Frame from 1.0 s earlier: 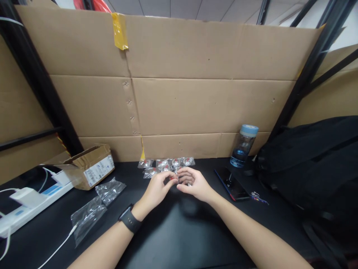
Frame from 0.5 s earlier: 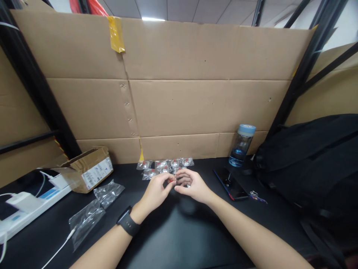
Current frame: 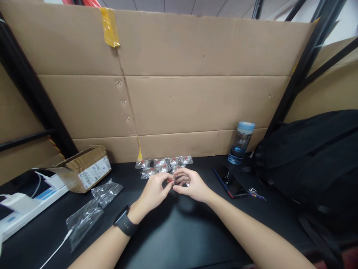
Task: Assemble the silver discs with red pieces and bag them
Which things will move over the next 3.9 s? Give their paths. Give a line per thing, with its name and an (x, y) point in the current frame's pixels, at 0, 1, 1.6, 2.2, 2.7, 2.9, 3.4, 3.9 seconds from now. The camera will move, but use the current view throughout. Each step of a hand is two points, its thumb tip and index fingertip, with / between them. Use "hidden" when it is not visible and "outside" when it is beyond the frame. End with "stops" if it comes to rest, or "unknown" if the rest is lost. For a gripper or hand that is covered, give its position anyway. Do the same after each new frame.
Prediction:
left hand: (171, 182)/(174, 183) (176, 183)/(176, 183) (177, 185)/(174, 185) (177, 188)/(173, 187) (177, 185)/(167, 177) (176, 186)/(166, 177) (175, 186)/(166, 177) (174, 179)/(172, 176)

